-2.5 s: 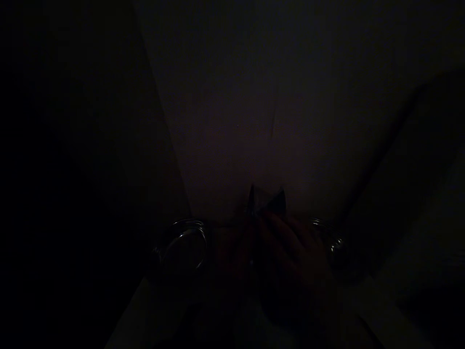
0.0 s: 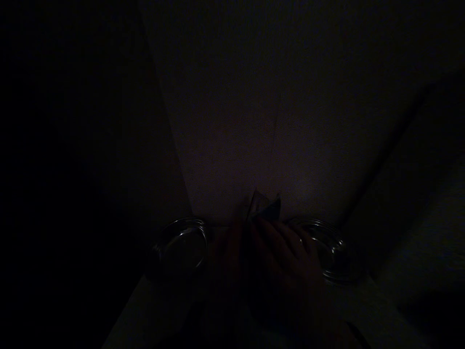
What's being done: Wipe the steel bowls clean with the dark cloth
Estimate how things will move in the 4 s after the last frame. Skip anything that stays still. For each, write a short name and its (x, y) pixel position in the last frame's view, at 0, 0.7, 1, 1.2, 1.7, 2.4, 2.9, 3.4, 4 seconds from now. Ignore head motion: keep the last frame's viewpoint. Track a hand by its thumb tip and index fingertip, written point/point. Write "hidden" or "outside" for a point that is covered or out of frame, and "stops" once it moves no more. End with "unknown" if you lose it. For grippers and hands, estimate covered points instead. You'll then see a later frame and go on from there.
steel bowl: (259, 210) (257, 209) (248, 203) (259, 205) (256, 203) (258, 204) (255, 204) (254, 204) (264, 209)
dark cloth: (264, 256) (268, 257) (257, 246) (268, 258) (265, 251) (265, 250) (263, 247) (260, 246) (268, 259)
left hand: (240, 222)/(242, 210) (238, 219)/(239, 209) (226, 215)/(229, 205) (234, 218)/(237, 208) (235, 219)/(238, 208) (238, 221)/(243, 215) (237, 218)/(239, 207) (239, 213)/(243, 204) (257, 223)/(260, 221)
right hand: (258, 252)/(249, 229) (268, 247)/(259, 219) (256, 259)/(245, 237) (273, 245)/(269, 213) (263, 252)/(256, 224) (260, 249)/(253, 221) (253, 257)/(241, 234) (256, 255)/(244, 231) (264, 245)/(257, 219)

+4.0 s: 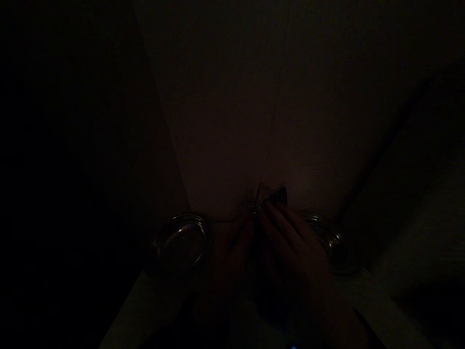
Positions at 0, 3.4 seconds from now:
steel bowl: (264, 204) (255, 205)
left hand: (258, 218)/(261, 216) (242, 218)/(242, 205)
right hand: (265, 240)/(257, 214) (259, 244)/(248, 218)

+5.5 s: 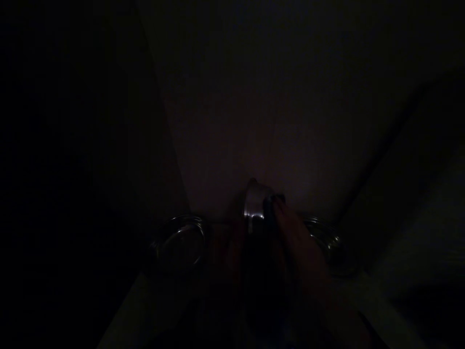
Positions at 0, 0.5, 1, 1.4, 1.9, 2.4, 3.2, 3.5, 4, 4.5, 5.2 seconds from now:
steel bowl: (256, 207) (242, 201) (248, 202) (252, 202) (248, 204) (255, 205) (259, 212) (254, 210) stops
dark cloth: (267, 262) (249, 252) (261, 254) (260, 253) (258, 253) (262, 258) (268, 268) (263, 265) (260, 261) (260, 257) (261, 263)
left hand: (239, 217)/(240, 207) (224, 212)/(227, 201) unknown
right hand: (270, 236)/(270, 201) (257, 254)/(248, 226) (260, 249)/(251, 222) (261, 250)/(251, 220) (255, 256)/(244, 229) (263, 246)/(253, 217) (268, 238)/(260, 209) (263, 243)/(253, 214) (258, 249)/(249, 217) (254, 254)/(243, 224) (260, 245)/(251, 217)

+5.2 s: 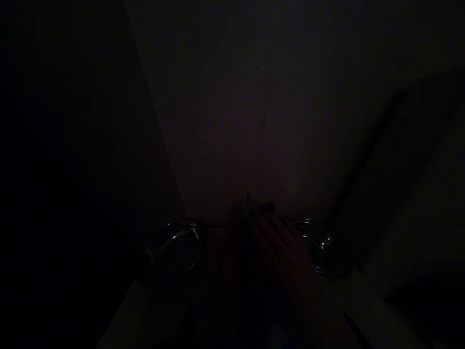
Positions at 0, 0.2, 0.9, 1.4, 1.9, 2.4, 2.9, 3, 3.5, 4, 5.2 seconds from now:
steel bowl: (249, 211) (241, 210) (247, 210) (243, 209) (241, 209) (253, 214) (245, 208) (243, 207) (252, 211) hidden (238, 210)
dark cloth: (256, 264) (246, 255) (254, 261) (247, 256) (247, 258) (261, 265) (248, 255) (248, 254) (256, 262) (254, 258) (244, 258)
left hand: (240, 231)/(240, 217) (234, 227)/(233, 213) (235, 229)/(240, 228) (229, 222)/(230, 211) (227, 223)/(232, 219) (234, 229)/(237, 220) (228, 226)/(236, 219) (227, 227)/(238, 229) (237, 231)/(238, 217) unknown
right hand: (255, 246)/(246, 220) (243, 258)/(232, 232) (251, 249)/(241, 223) (246, 258)/(234, 232) (251, 256)/(241, 226) (269, 235)/(263, 202) (252, 255)/(242, 228) (246, 259)/(236, 234) (258, 243)/(250, 218) (251, 252)/(240, 225) (246, 261)/(230, 237)

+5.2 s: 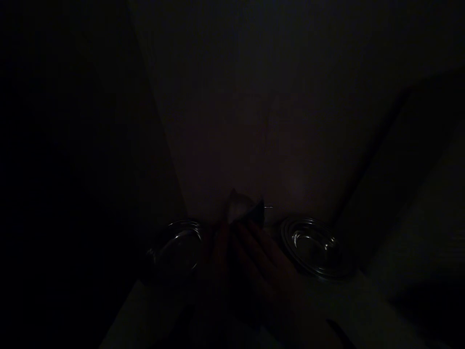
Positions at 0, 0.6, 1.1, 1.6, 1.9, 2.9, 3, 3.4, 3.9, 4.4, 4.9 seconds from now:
steel bowl: (238, 211) (246, 216) (247, 217) (240, 210) (253, 220) (251, 212) stops
dark cloth: (244, 260) (252, 266) (255, 266) (244, 259) (261, 270) (253, 263) (251, 259) (255, 265) (256, 262) (258, 264) (250, 258)
left hand: (230, 224)/(228, 211) (232, 236)/(237, 234) (237, 240)/(238, 238) (229, 235)/(231, 232) (236, 233)/(239, 223) (239, 233)/(242, 221) (235, 233)/(241, 223) (243, 238)/(247, 234) (243, 231)/(246, 220) (244, 235)/(247, 226) (240, 233)/(242, 220)
right hand: (247, 263)/(230, 239) (259, 244)/(249, 215) (263, 243)/(255, 211) (250, 260)/(240, 235) (271, 237)/(261, 212) (255, 251)/(244, 226) (251, 258)/(239, 233) (259, 246)/(249, 221) (257, 249)/(245, 224) (263, 243)/(253, 218) (252, 255)/(239, 234)

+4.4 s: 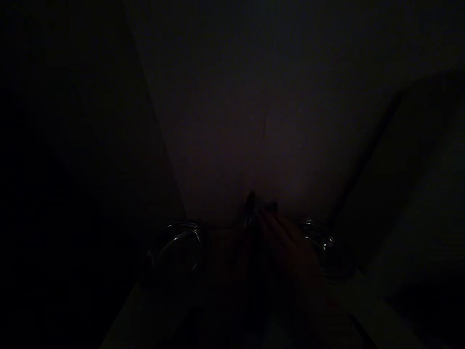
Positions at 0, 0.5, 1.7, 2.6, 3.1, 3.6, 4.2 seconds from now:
steel bowl: (252, 212) (250, 210) hidden (258, 224) (243, 207) (250, 212) (248, 207)
dark cloth: (262, 264) (253, 257) (266, 271) (269, 268) (250, 253) (257, 265) (249, 259)
right hand: (265, 242)/(255, 218) (256, 255)/(242, 234) (271, 231)/(263, 211) (271, 230)/(263, 207) (249, 259)/(232, 237) (264, 240)/(264, 205) (260, 251)/(254, 219)

